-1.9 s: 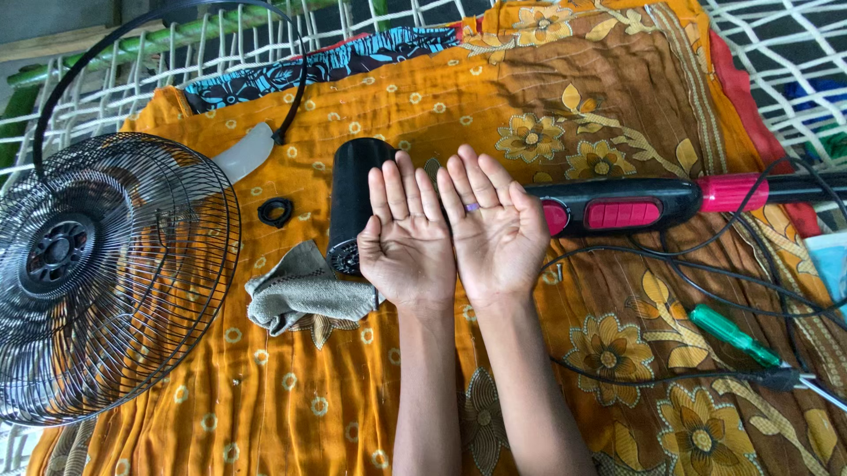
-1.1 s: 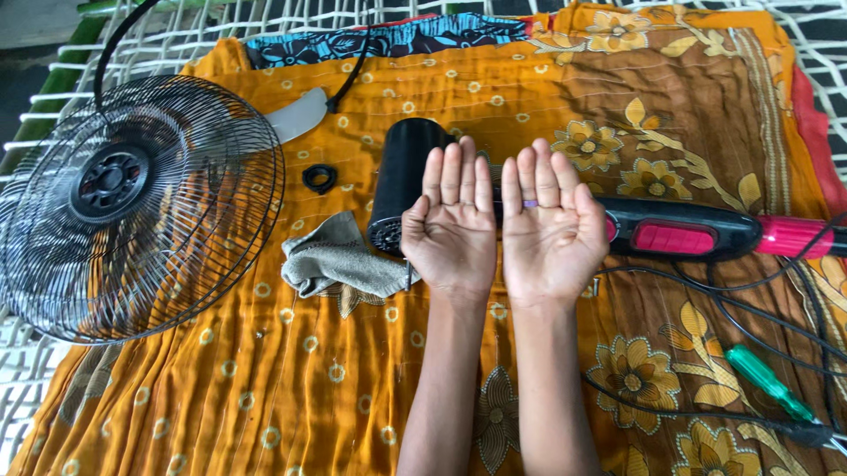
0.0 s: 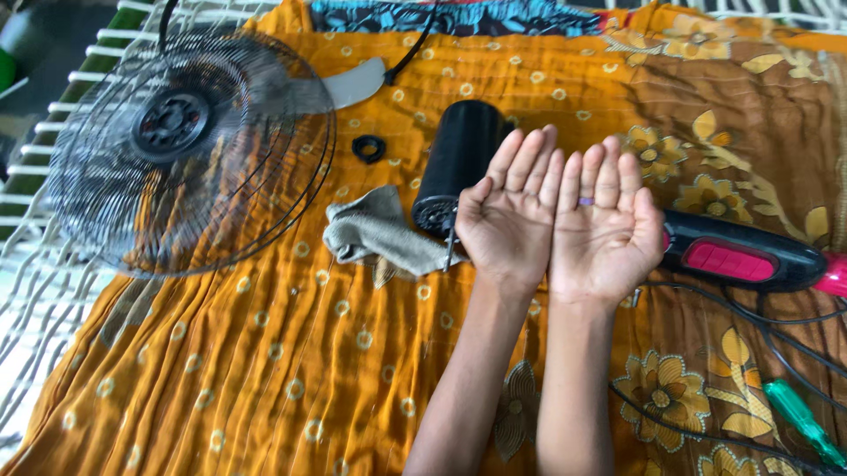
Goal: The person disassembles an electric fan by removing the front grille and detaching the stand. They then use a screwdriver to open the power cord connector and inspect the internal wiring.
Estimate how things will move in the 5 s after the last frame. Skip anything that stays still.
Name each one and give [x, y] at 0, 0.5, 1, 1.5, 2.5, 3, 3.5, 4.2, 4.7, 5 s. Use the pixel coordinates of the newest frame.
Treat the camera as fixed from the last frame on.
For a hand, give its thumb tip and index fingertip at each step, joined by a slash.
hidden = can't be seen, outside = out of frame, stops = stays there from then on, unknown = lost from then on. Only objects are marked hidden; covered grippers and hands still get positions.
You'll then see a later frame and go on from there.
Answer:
grey cleaning cloth: [379, 231] [379, 231] [387, 227] [544, 192] [492, 178] [461, 107] [471, 176] [464, 114] [501, 157] [528, 177]
left hand: [482, 178]/[516, 130] [481, 104]/[494, 79] [377, 227]/[364, 227] [397, 224]/[373, 196] [466, 250]/[447, 250] [455, 253]/[440, 250] [457, 261]/[441, 265] [462, 253]/[444, 259] [458, 242]/[473, 248] [457, 243]/[458, 248]
right hand: [648, 194]/[631, 157] [467, 191]/[458, 171] [354, 291]/[343, 239] [511, 195]/[541, 151] [466, 206]/[461, 177] [444, 113]/[452, 95] [437, 225]/[412, 213] [437, 115]/[449, 89] [496, 205]/[479, 170] [484, 251]/[456, 228]

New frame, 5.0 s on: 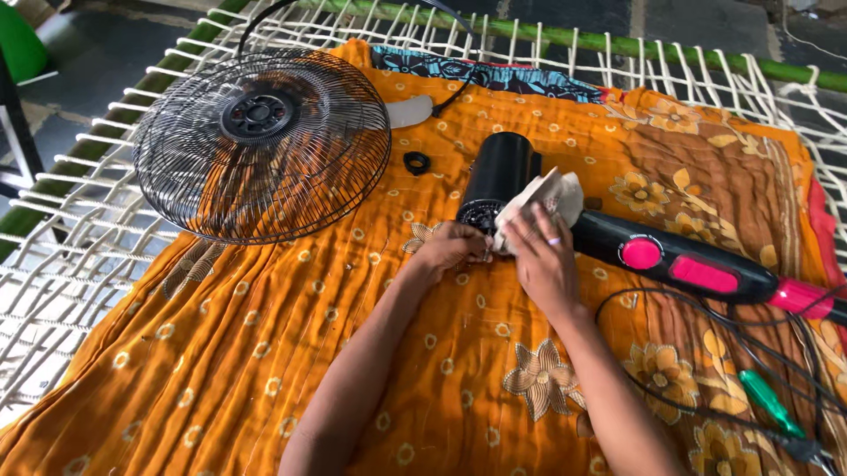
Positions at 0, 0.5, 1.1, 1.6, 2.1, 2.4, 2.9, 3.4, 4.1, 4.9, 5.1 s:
black fan motor and stand with pink collar: [686, 262] [686, 262] [686, 262] [651, 243] [637, 246] [625, 248] [614, 269] [605, 315] [620, 330] [612, 324] [612, 327]
grey cleaning cloth: [545, 204] [544, 214] [502, 253] [479, 256] stops
left hand: [489, 243]/[488, 248] [491, 239]/[488, 249] [484, 222]/[476, 244] [712, 285]/[743, 241] [721, 298]/[690, 255] [734, 286]/[665, 259] [738, 338]/[679, 290] [712, 381]/[702, 316] [672, 368]/[691, 315] [670, 372]/[691, 308] [671, 374]/[689, 308]
right hand: [519, 246]/[502, 221] [524, 247]/[505, 224] [530, 287]/[516, 269] [737, 296]/[748, 269] [722, 290]/[762, 280] [749, 289]/[763, 288] [738, 318]/[759, 300] [733, 348]/[754, 330] [745, 350]/[784, 369] [726, 334]/[772, 358] [718, 327]/[763, 362]

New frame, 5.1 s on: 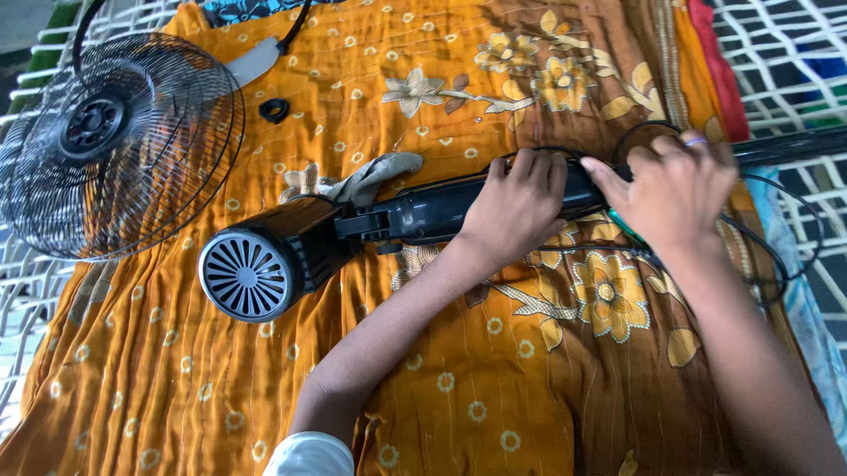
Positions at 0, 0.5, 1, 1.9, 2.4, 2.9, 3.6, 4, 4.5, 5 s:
black fan motor and stand with pink collar: [503, 201] [495, 194] [516, 168] [245, 297] outside [84, 363] [207, 291] [209, 289] [206, 285] [217, 280]
left hand: [558, 226]/[552, 154] [555, 226]/[553, 150] [553, 214]/[546, 139] [179, 373]/outside [78, 426]/outside outside [222, 299]/[158, 264] [311, 268]/[271, 206] [318, 260]/[278, 207] [320, 219]/[311, 194]
right hand: [594, 163]/[644, 182] [601, 152]/[628, 169] [584, 156]/[613, 161] unknown

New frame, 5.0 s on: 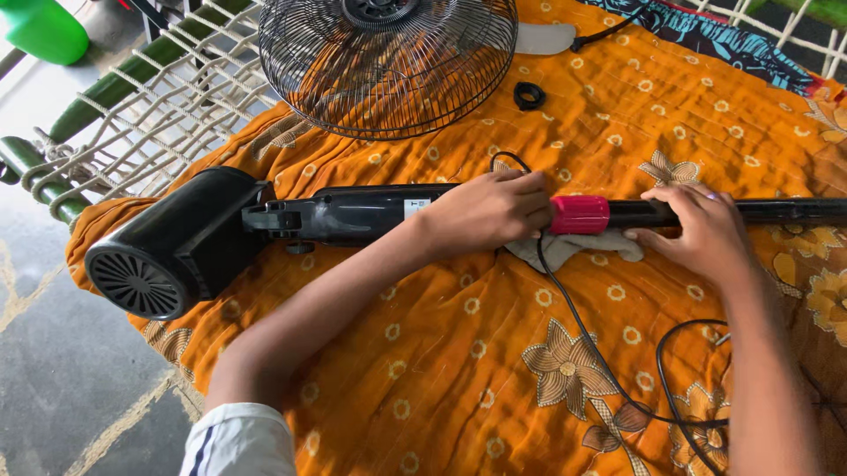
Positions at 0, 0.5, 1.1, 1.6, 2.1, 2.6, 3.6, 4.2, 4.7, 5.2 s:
black fan motor and stand with pink collar: [417, 214] [416, 232] [412, 239] [420, 214] [399, 203] [417, 214] [428, 220] [424, 200] [429, 207] [418, 225]
left hand: [533, 230]/[545, 206] [523, 249]/[514, 213] [523, 240]/[519, 228] [535, 234]/[525, 209] [554, 220]/[517, 186] [552, 236]/[529, 202] [497, 243]/[526, 165] [496, 225]/[510, 171] [521, 214]/[539, 191] [522, 227]/[546, 186]
right hand: [622, 237]/[649, 191] [619, 241]/[644, 204] [613, 236]/[645, 205] [620, 228]/[652, 199] [637, 226]/[668, 201] [629, 235]/[656, 221] [522, 179]/[545, 190] [517, 149]/[527, 146] [618, 142]/[624, 143] [722, 155]/[708, 175]

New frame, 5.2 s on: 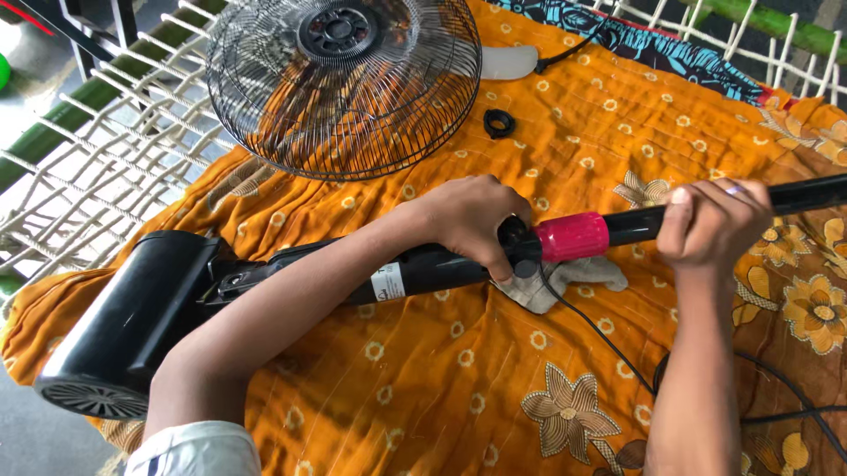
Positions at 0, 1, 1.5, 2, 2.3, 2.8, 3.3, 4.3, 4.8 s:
black fan motor and stand with pink collar: [394, 275] [409, 251] [394, 246] [398, 242] [391, 246] [382, 231] [391, 240] [390, 249] [370, 256]
left hand: [501, 279]/[521, 232] [505, 262]/[505, 230] [497, 179]/[497, 170] [482, 212]/[469, 196] [486, 207]/[487, 191] [483, 201]/[489, 200] [483, 212]/[461, 206] [479, 209]/[476, 189] [470, 217]/[477, 199]
right hand: [685, 192]/[673, 207] [636, 184]/[640, 200] [490, 209]/[519, 237] [499, 209]/[515, 228] [491, 209]/[514, 217] [479, 203]/[511, 204] [464, 209]/[509, 224] [494, 214]/[511, 235] [482, 240]/[514, 240]

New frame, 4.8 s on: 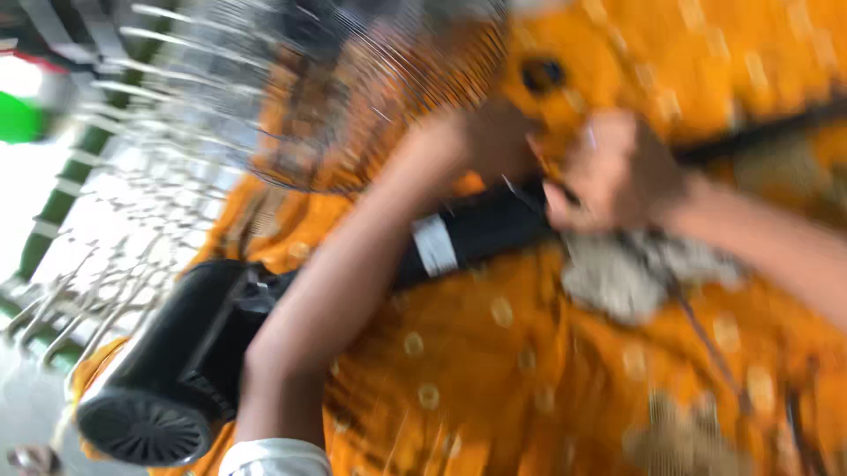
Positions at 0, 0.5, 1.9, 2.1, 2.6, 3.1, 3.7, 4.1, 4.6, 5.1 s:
black fan motor and stand with pink collar: [434, 245] [458, 244] [452, 231] [449, 223] [462, 233] [462, 230] [460, 239] [460, 243] [452, 252] [462, 251]
left hand: [533, 176]/[536, 153] [574, 168]/[583, 143] [574, 198]/[561, 203] [580, 192]/[572, 197] [594, 217]/[576, 185] [608, 226]/[591, 190] [591, 217]/[578, 201] [585, 215]/[582, 192] [572, 236]/[588, 197] [561, 236]/[580, 185]
right hand: [557, 200]/[595, 190] [561, 205]/[589, 160] [679, 123]/[687, 124] [682, 128]/[689, 127] [688, 123]/[693, 125] [684, 126]/[689, 129] [694, 109]/[700, 102] [676, 110]/[694, 108] [591, 193]/[588, 166] [561, 228]/[602, 213]

